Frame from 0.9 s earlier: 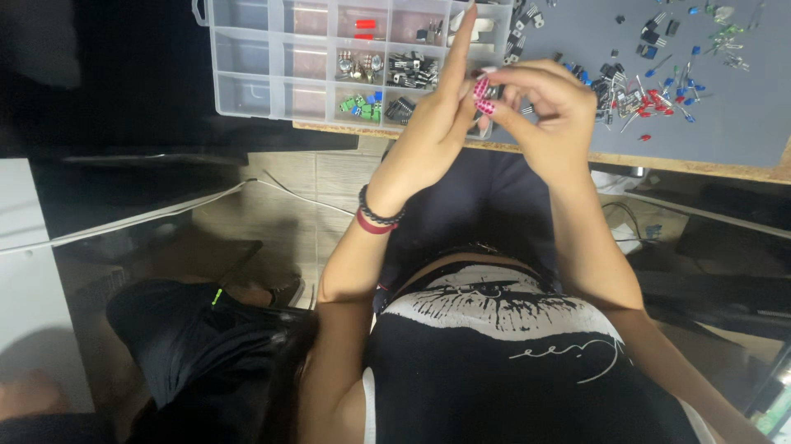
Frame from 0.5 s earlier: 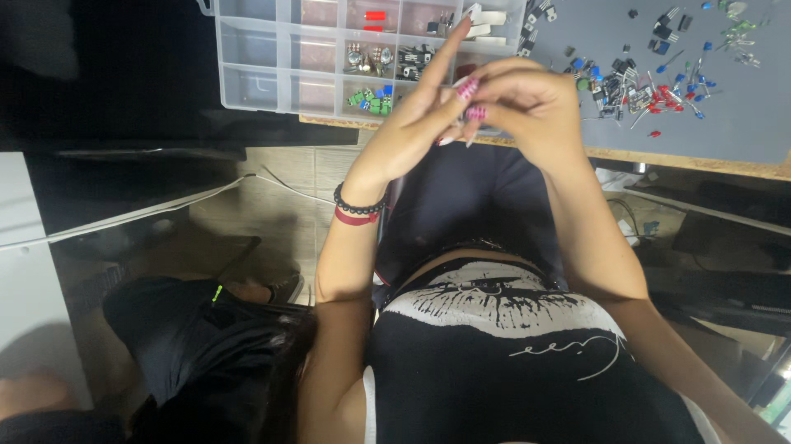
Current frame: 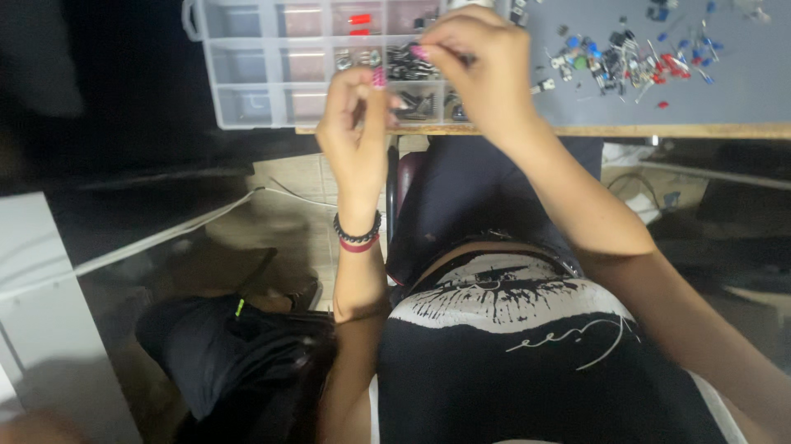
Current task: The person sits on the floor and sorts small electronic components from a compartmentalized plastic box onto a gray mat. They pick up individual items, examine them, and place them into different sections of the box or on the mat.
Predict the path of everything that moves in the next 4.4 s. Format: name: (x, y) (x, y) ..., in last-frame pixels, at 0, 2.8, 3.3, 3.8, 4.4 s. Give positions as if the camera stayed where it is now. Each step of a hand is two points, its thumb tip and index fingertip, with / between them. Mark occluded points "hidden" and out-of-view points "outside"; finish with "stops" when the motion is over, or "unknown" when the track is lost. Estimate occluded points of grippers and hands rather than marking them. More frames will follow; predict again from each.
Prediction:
black transistor with metal tab: hidden hidden (591, 22) (559, 33) (565, 67)
left hand: (380, 83)/(382, 83) (474, 80)/(481, 66) (570, 52)/(579, 8) (560, 50)/(557, 26) (555, 57)/(559, 60)

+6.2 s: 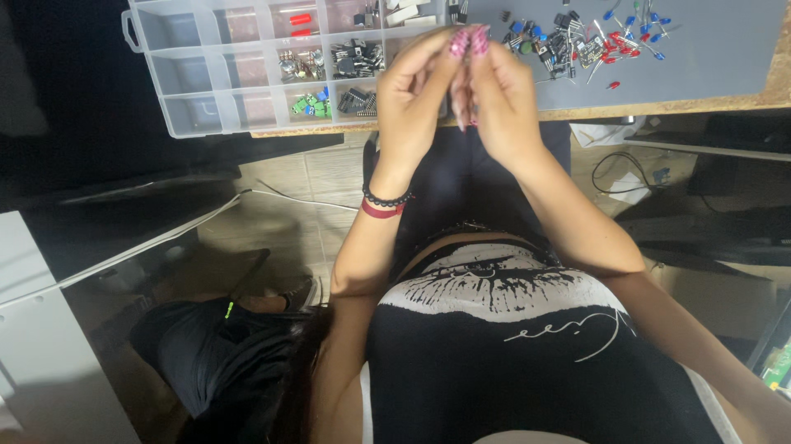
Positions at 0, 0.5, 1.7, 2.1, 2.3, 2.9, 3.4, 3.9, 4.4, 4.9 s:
black transistor with metal tab: (455, 47) (447, 47) (472, 43) (478, 36) (470, 36) (470, 42) (473, 43) (477, 45) (472, 45) (347, 54)
left hand: (458, 55)/(464, 27) (428, 46)/outside (430, 43)/(444, 30) (473, 56)/(478, 18) (468, 55)/(466, 27) (469, 56)/(461, 17) (463, 49)/(467, 25) (468, 57)/(476, 49) (454, 55)/(462, 40) (361, 51)/(344, 35)
right hand: (477, 51)/(452, 72) (462, 50)/(456, 21) (471, 53)/(489, 45) (493, 35)/(486, 38) (488, 43)/(470, 57) (482, 37)/(488, 25) (485, 48)/(510, 26) (491, 44)/(502, 22) (487, 53)/(506, 45) (475, 56)/(486, 42)

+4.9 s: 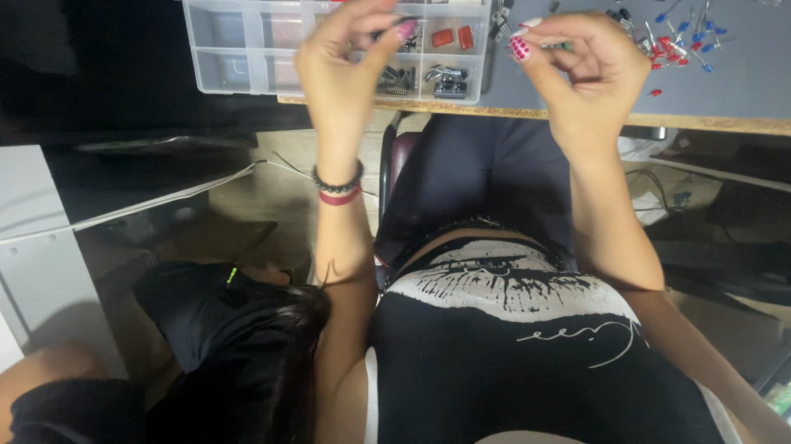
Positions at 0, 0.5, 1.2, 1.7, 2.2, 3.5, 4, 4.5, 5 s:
black transistor with metal tab: (391, 26) (408, 22) hidden hidden hidden hidden hidden hidden hidden
black transistor with metal legs: hidden hidden hidden hidden hidden (565, 16) (529, 43) (519, 61) (528, 59)
left hand: (406, 25)/(391, 5) (401, 29)/(406, 30) (369, 35)/(367, 19) (389, 39)/(391, 24) (500, 31)/(512, 11) (542, 45)/(558, 8) (518, 41)/(518, 19) (528, 59)/(510, 30) (511, 64)/(497, 36)
right hand: (523, 44)/(537, 30) (545, 52)/(548, 54) (509, 36)/(527, 38) (519, 33)/(530, 25) outside/(601, 10) (576, 19)/(568, 56) (544, 47)/(540, 60) (499, 70)/(516, 45) (507, 72)/(529, 37)

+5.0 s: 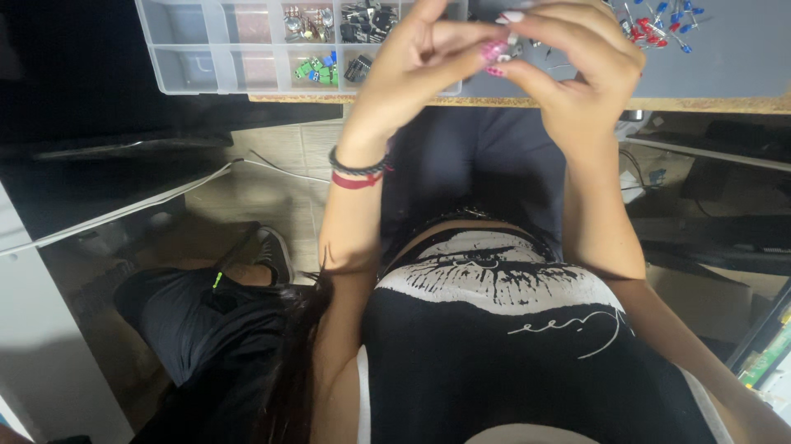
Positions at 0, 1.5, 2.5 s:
black transistor with metal legs: (509, 47) (477, 51) (432, 68)
left hand: (492, 52)/(476, 23) (473, 60)/(466, 57) (415, 69)/(425, 95)
right hand: (489, 61)/(509, 24) (519, 15)/(508, 46) (434, 64)/(446, 86)

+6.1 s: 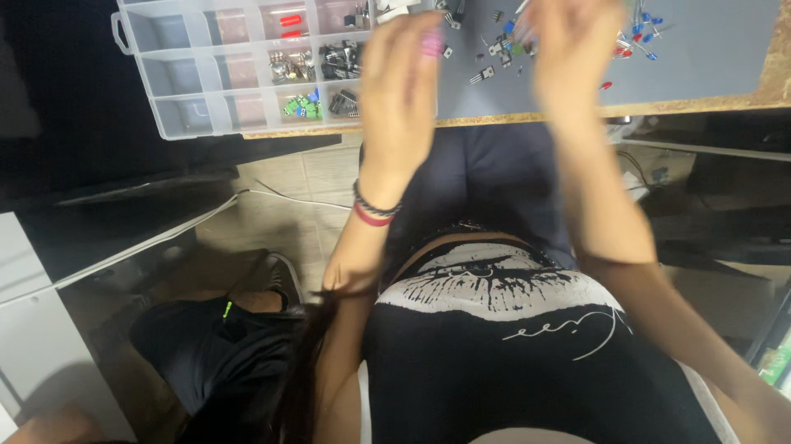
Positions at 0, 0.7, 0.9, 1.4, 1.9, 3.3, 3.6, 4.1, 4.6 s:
left hand: (429, 47)/(440, 18) (461, 57)/(453, 108) (472, 74)/(472, 85) (457, 67)/(452, 102) (455, 81)/(462, 69) (438, 74)/(455, 58) (456, 97)/(465, 92) (462, 102)/(475, 81) (465, 98)/(437, 102)
right hand: (531, 4)/(512, 49) (477, 75)/(471, 75) (489, 56)/(488, 95) (477, 63)/(473, 84) (480, 50)/(474, 103) (448, 86)/(449, 45) (443, 112)/(457, 49) (455, 91)/(465, 63) (441, 91)/(448, 77)

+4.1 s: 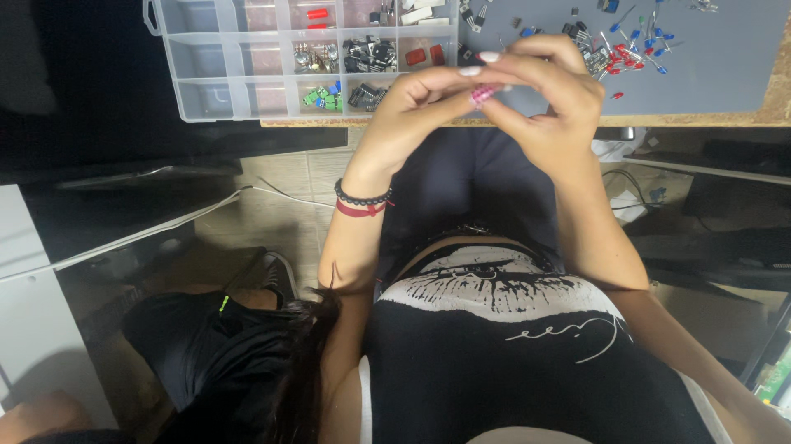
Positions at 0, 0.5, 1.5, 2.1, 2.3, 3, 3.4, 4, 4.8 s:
left hand: (482, 99)/(496, 79) (486, 94)/(458, 97) (483, 100)/(489, 87) (482, 104)/(490, 90) (476, 102)/(478, 93) (477, 105)/(456, 101) (471, 97)/(484, 82) (477, 96)/(460, 99) (480, 101)/(456, 101)
right hand: (476, 87)/(488, 60) (463, 86)/(472, 71) (476, 90)/(481, 73) (475, 92)/(484, 75) (474, 94)/(479, 76) (469, 100)/(474, 86) (469, 89)/(476, 77) (462, 97)/(465, 82) (464, 99)/(465, 84)

